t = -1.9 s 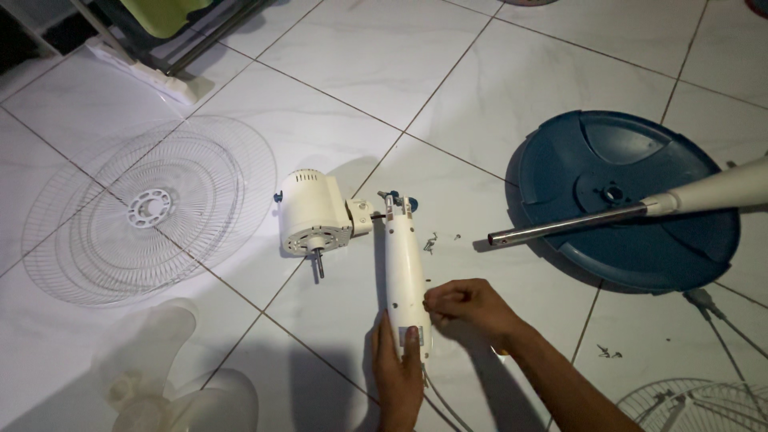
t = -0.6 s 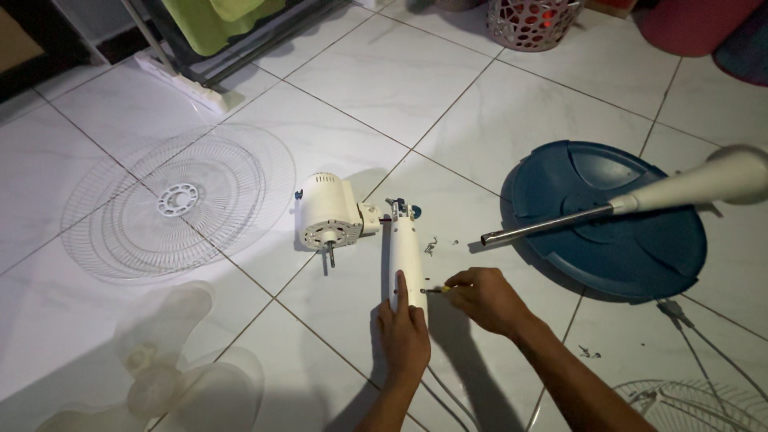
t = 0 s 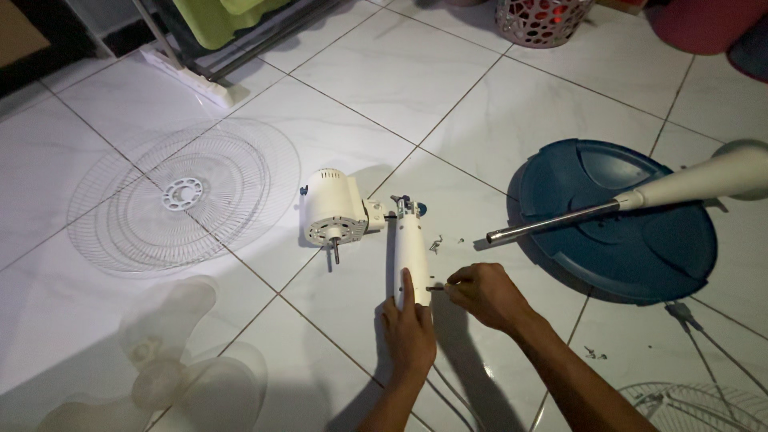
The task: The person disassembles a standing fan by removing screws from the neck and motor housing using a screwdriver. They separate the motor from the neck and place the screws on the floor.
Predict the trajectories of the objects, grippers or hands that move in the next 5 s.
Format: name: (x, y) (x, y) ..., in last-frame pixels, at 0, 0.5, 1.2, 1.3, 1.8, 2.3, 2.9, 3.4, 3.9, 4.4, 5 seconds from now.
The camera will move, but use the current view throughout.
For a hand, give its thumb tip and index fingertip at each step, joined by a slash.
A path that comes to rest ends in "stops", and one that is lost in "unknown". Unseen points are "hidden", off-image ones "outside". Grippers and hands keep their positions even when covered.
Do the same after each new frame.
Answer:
yellow-handled screwdriver: (451, 286) (448, 287) (447, 285) (447, 284) (453, 282) (452, 285) (463, 279) (481, 303) stops
small metal screw: (461, 240) (461, 240) (461, 240) (461, 240) (461, 240) (461, 240) (461, 240) (461, 240) (458, 252) (455, 264) hidden
right hand: (449, 291)/(451, 286) (446, 290)/(451, 285) (445, 295)/(445, 290) (446, 292)/(447, 287) (451, 287)/(455, 283) (451, 295)/(444, 283) (464, 278)/(468, 280) (478, 301)/(481, 298) (466, 259)/(460, 238) (457, 267)/(457, 263) (447, 239)/(449, 238)

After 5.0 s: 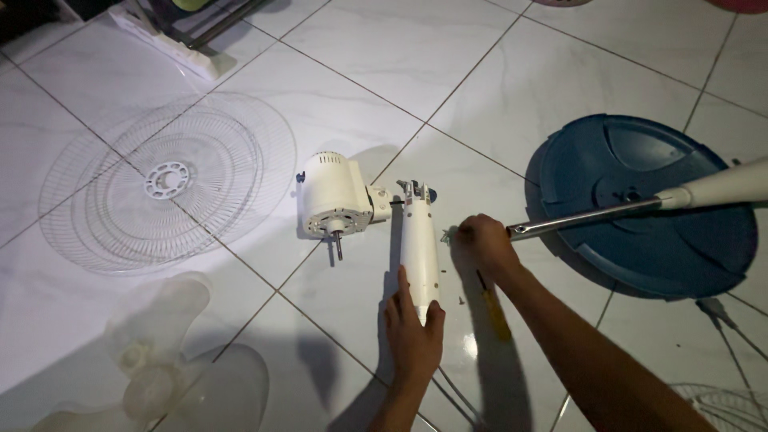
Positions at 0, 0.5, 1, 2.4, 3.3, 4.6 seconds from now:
yellow-handled screwdriver: (494, 310) (494, 310) (494, 310) hidden (497, 302) (469, 293)
right hand: (458, 234)/(460, 232) (441, 288)/(438, 286) (467, 293)/(480, 290) (451, 289)/(449, 290) (488, 306)/(504, 295) (462, 285)/(473, 275)

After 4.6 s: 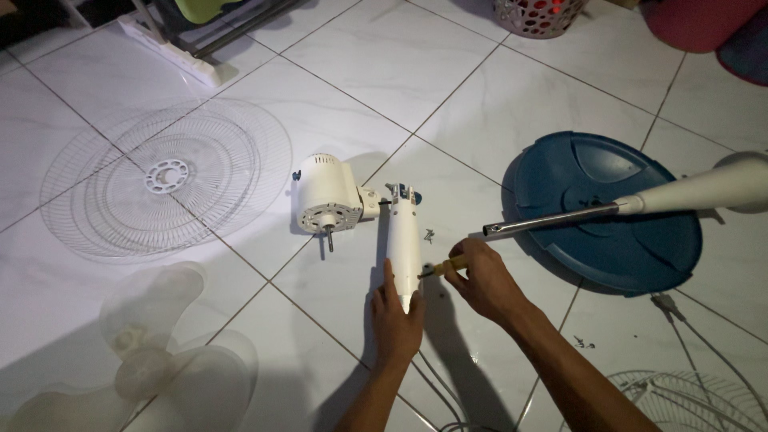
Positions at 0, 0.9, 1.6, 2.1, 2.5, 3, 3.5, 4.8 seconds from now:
yellow-handled screwdriver: (448, 266) (439, 272) (458, 273) (462, 261) (449, 266) (434, 271) hidden (434, 271)
right hand: (443, 271)/(452, 262) (435, 274)/(435, 273) (458, 283)/(458, 268) (463, 272)/(455, 266) (450, 276)/(444, 270) (432, 272)/(445, 265) (426, 265)/(429, 258) (433, 274)/(441, 262)

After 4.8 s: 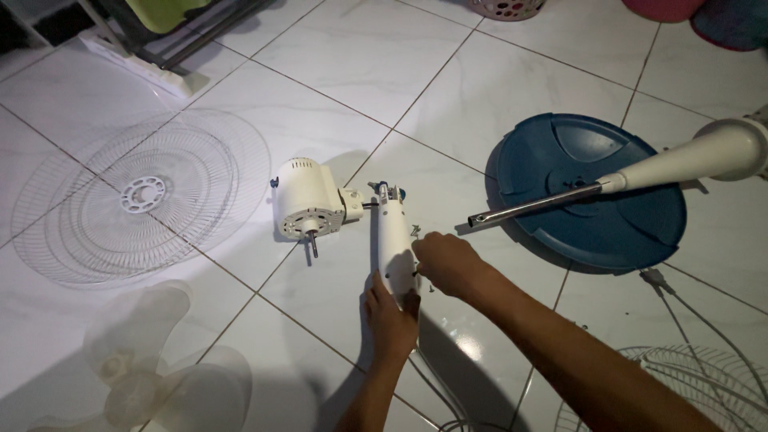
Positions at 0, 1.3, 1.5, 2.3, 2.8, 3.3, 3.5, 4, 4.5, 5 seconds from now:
yellow-handled screwdriver: (419, 269) (431, 260) (426, 259) (412, 269) (414, 266) hidden hidden hidden hidden (433, 251)
left hand: (416, 295)/(374, 272) (413, 291)/(374, 252) stops
right hand: (418, 272)/(426, 259) (430, 268)/(428, 258) (426, 270)/(421, 258) (416, 272)/(416, 267) (410, 256)/(424, 252) (408, 261)/(415, 261) (411, 260)/(414, 257) (418, 261)/(421, 258) (410, 258)/(423, 257) (419, 263)/(428, 253)

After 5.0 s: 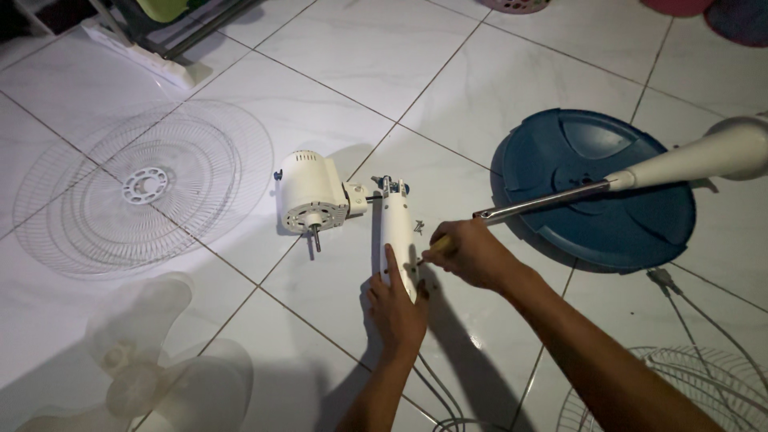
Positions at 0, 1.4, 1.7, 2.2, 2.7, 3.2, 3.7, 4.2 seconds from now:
yellow-handled screwdriver: (440, 247) (437, 262) (424, 265) (426, 259) hidden hidden hidden hidden
right hand: (426, 259)/(435, 250) (429, 254)/(440, 272) (428, 270)/(431, 270) (420, 257)/(437, 260) (423, 259)/(426, 252) (421, 257)/(428, 249) stops

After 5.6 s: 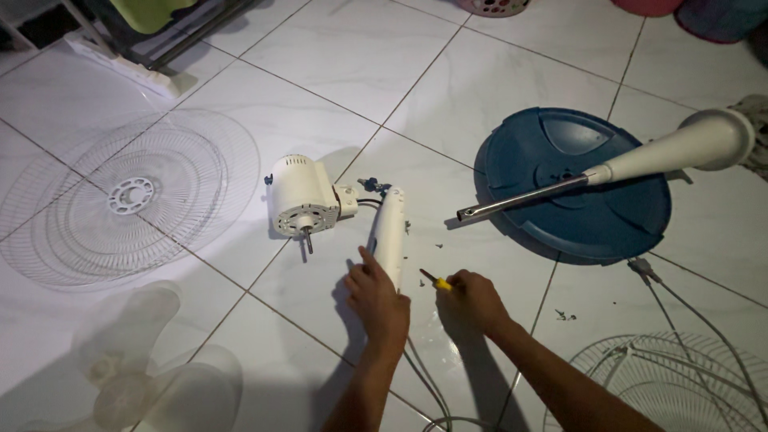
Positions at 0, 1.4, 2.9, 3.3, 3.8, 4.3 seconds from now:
yellow-handled screwdriver: (444, 284) (437, 272) (456, 299) (448, 289) (439, 277) (432, 250)
small metal screw: (421, 283) hidden (407, 266) stops
left hand: (400, 298)/(363, 254) (396, 288)/(369, 259) (407, 289)/(376, 258) stops
right hand: (447, 291)/(453, 282) (431, 283)/(433, 283) (414, 269)/(410, 268) (413, 267)/(410, 266) (445, 286)/(450, 285) (426, 261)/(433, 258)

